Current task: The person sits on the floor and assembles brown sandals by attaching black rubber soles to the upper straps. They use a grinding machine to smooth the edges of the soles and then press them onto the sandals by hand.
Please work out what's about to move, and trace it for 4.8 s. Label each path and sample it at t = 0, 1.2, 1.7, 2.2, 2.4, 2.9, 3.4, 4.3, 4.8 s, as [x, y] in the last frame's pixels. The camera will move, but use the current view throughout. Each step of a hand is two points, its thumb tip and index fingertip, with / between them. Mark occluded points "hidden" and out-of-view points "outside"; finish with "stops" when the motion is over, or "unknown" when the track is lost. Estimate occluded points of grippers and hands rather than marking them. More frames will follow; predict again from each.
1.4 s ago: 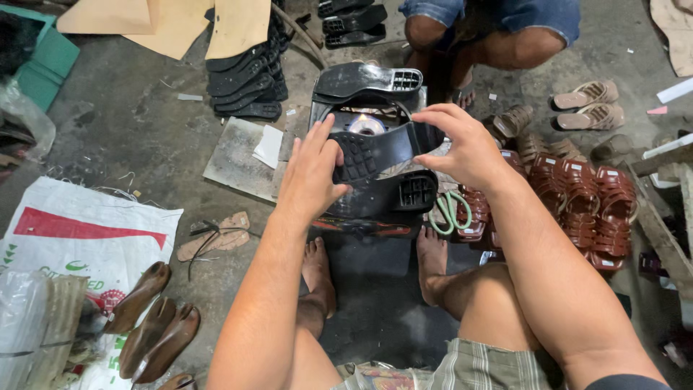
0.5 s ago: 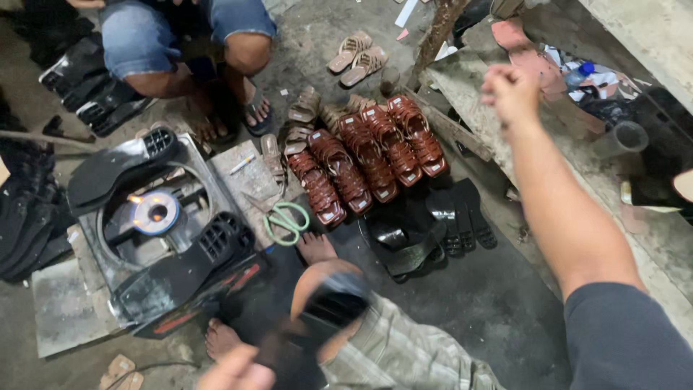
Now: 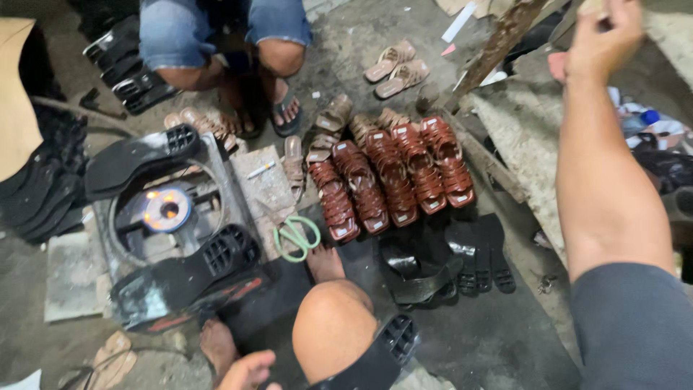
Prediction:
black rubber sole: [368, 363] outside outside outside outside outside outside [348, 389] outside
brown strappy sandal: hidden [166, 225] [158, 244] [200, 214] [179, 308] outside outside outside outside
left hand: [284, 381]/[271, 355] [245, 346]/[222, 309] [239, 362]/[219, 325] [218, 355]/[210, 310] [127, 373]/[83, 328] outside outside outside outside
right hand: [598, 1]/outside [190, 230]/[171, 200] [175, 237]/[156, 214] [218, 210]/[197, 186] [192, 307]/[192, 274] outside outside [373, 353]/[369, 331] outside/[438, 368]

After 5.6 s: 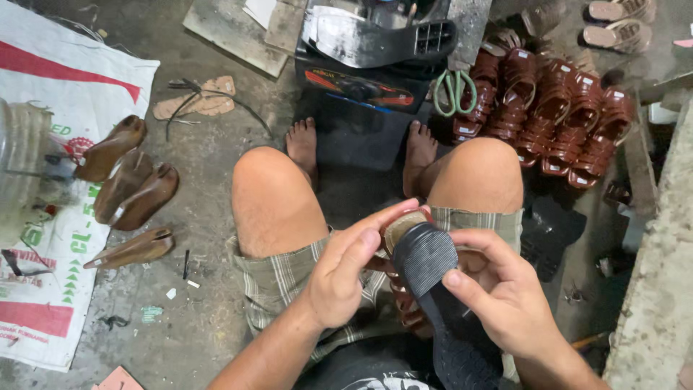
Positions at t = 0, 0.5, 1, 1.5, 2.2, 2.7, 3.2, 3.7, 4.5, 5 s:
black rubber sole: [449, 309] [442, 308] [441, 312] [441, 313] [462, 249] [456, 248] [465, 266] [453, 276] [439, 266] [435, 226]
brown strappy sandal: [401, 276] [398, 297] [406, 317] [408, 316] [431, 225] [424, 230] [441, 237] [443, 238] [426, 216] [411, 257]
left hand: [369, 230]/[411, 204] [374, 245]/[417, 211] [420, 280]/[423, 227] [401, 274]/[402, 228] [406, 304]/[391, 223] [415, 288]/[389, 231] [441, 256]/[438, 235] [442, 262]/[447, 227] [421, 226]/[420, 212] [326, 189]/[322, 154]
right hand: [454, 279]/[447, 243] [452, 273]/[448, 234] [450, 285]/[447, 245] [438, 291]/[428, 245] [495, 229]/[496, 215] [476, 223]/[482, 203] [468, 257]/[487, 228] [474, 254]/[482, 236] [458, 227]/[461, 215] [491, 322]/[486, 241]

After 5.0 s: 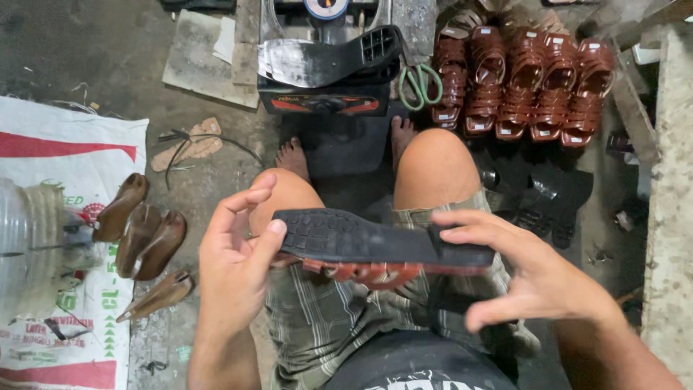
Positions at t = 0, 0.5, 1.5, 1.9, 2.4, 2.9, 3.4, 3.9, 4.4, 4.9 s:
black rubber sole: [379, 241] [374, 235] [416, 231] [486, 267] [429, 239] [403, 238] [403, 225] [413, 223] [390, 247] [371, 266]
brown strappy sandal: [374, 272] [373, 256] [403, 239] [465, 285] [476, 232] [417, 249] [415, 241] [424, 243] [386, 199] [380, 222]
left hand: [279, 226]/[270, 193] [419, 257]/[421, 229] [416, 244]/[407, 232] [470, 295]/[453, 257] [404, 334]/[381, 283] [376, 289]/[342, 262] [387, 262]/[365, 242] [365, 276]/[373, 249] [305, 241]/[331, 222] [331, 252]/[345, 200]
right hand: [470, 319]/[448, 238] [436, 260]/[438, 224] [470, 242]/[452, 217] [584, 331]/[554, 276] [430, 333]/[416, 293] [411, 269]/[396, 233] [395, 254]/[388, 244] [399, 263]/[396, 250] [425, 284]/[426, 274] [405, 253]/[392, 244]

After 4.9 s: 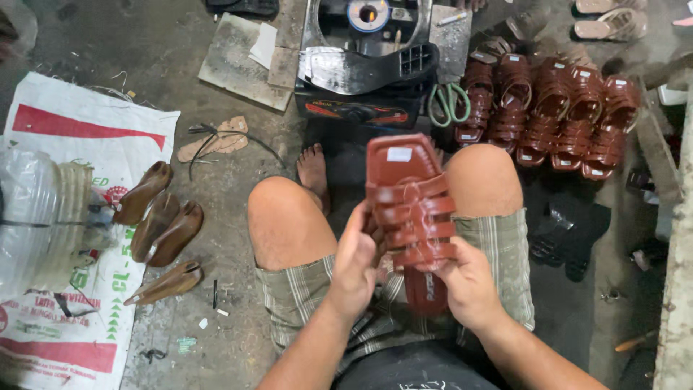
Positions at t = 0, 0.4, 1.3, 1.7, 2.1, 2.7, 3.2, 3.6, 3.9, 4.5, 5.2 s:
black rubber sole: [398, 263] [383, 274] [388, 296] [395, 292] [399, 285] [403, 293] [401, 285] [401, 296] [397, 301] [394, 304] [394, 314]
brown strappy sandal: [412, 222] [387, 271] [369, 291] [378, 288] [382, 284] [385, 291] [384, 285] [383, 289] [379, 293] [375, 303] [375, 313]
black-handled hammer tool: [493, 326] [493, 326] [514, 323] [468, 349] [467, 334] [464, 308] [462, 295] [458, 292] [457, 289] [449, 280] [443, 266]
left hand: [367, 240]/[382, 195] [368, 231]/[384, 222] [379, 338]/[367, 239] [392, 350]/[378, 234] [398, 346]/[383, 233] [397, 321]/[394, 240] [393, 327]/[392, 237] [397, 314]/[372, 210] [386, 312]/[375, 218] [382, 299]/[375, 225] [384, 292]/[377, 231]
right hand: [430, 257]/[417, 247] [417, 285]/[399, 279] [492, 326]/[487, 286] [440, 360]/[433, 349] [437, 350]/[428, 344] [433, 333]/[429, 323] [431, 322]/[422, 312] [426, 320]/[421, 311] [429, 316]/[424, 308] [421, 306]/[417, 297] [417, 298]/[407, 291]

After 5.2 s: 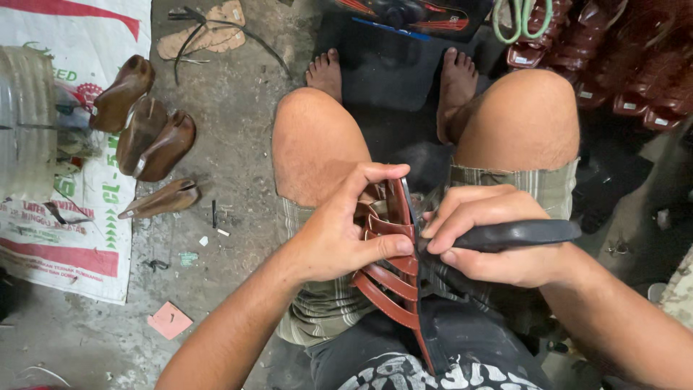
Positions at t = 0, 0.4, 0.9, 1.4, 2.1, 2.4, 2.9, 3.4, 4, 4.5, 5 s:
black rubber sole: [418, 271] [434, 232] [454, 238] [466, 246] [468, 285] [445, 295] [433, 265] [429, 260] [431, 259] [434, 230] [423, 239]
brown strappy sandal: [394, 268] [409, 240] [428, 251] [438, 256] [438, 267] [422, 285] [415, 271] [411, 264] [417, 272] [416, 237] [404, 249]
black-handled hammer tool: [507, 234] [536, 222] [558, 231] [584, 257] [587, 303] [541, 316] [523, 296] [513, 288] [529, 300] stops
left hand: [407, 244]/[402, 167] [415, 226]/[410, 145] [439, 226]/[441, 170] [452, 238]/[459, 199] [458, 310]/[479, 236] [436, 317]/[454, 273] [424, 303]/[424, 216] [430, 308]/[434, 227] [439, 330]/[443, 262] [449, 275]/[391, 191] [422, 304]/[419, 219]
right hand: [449, 255]/[439, 247] [472, 235]/[469, 226] [489, 248]/[482, 238] [507, 260]/[503, 252] [513, 316]/[510, 309] [482, 324]/[478, 317] [481, 318]/[474, 310] [468, 310]/[461, 302] [483, 332]/[481, 319] [465, 288]/[476, 257] [477, 317]/[476, 307]

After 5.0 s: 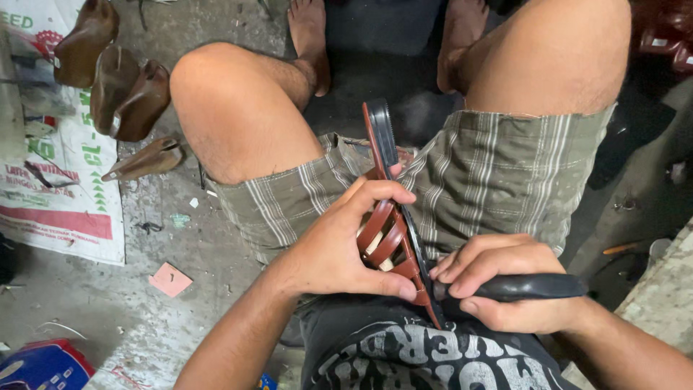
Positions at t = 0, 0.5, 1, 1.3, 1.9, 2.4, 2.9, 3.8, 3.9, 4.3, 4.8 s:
black rubber sole: [408, 221] [416, 224] [423, 227] [427, 234] [419, 241] [401, 238] [399, 235] [393, 245] [393, 244] [396, 245] [402, 247]
brown strappy sandal: [388, 233] [396, 235] [403, 238] [408, 243] [397, 253] [382, 248] [382, 247] [376, 257] [376, 258] [377, 259] [382, 260]
black-handled hammer tool: [518, 287] [514, 288] [531, 282] [527, 270] [514, 264] [497, 263] [486, 242] [479, 240] [477, 241] [479, 223] [485, 213]
left hand: [406, 291]/[405, 199] [416, 303]/[418, 199] [422, 292]/[429, 204] [421, 291]/[431, 226] [385, 244]/[384, 141] [379, 269]/[371, 147] [393, 269]/[373, 146] [371, 246]/[363, 148] [371, 244]/[362, 148] [376, 240]/[365, 145] [380, 233]/[374, 150]
right hand: [465, 304]/[463, 295] [464, 305]/[463, 301] [475, 297]/[471, 291] [476, 294]/[470, 285] [461, 290]/[458, 283] [446, 287]/[443, 277] [438, 277]/[431, 271] [420, 259]/[419, 248] [424, 256]/[422, 244] [423, 248]/[417, 237] [426, 239]/[421, 227]

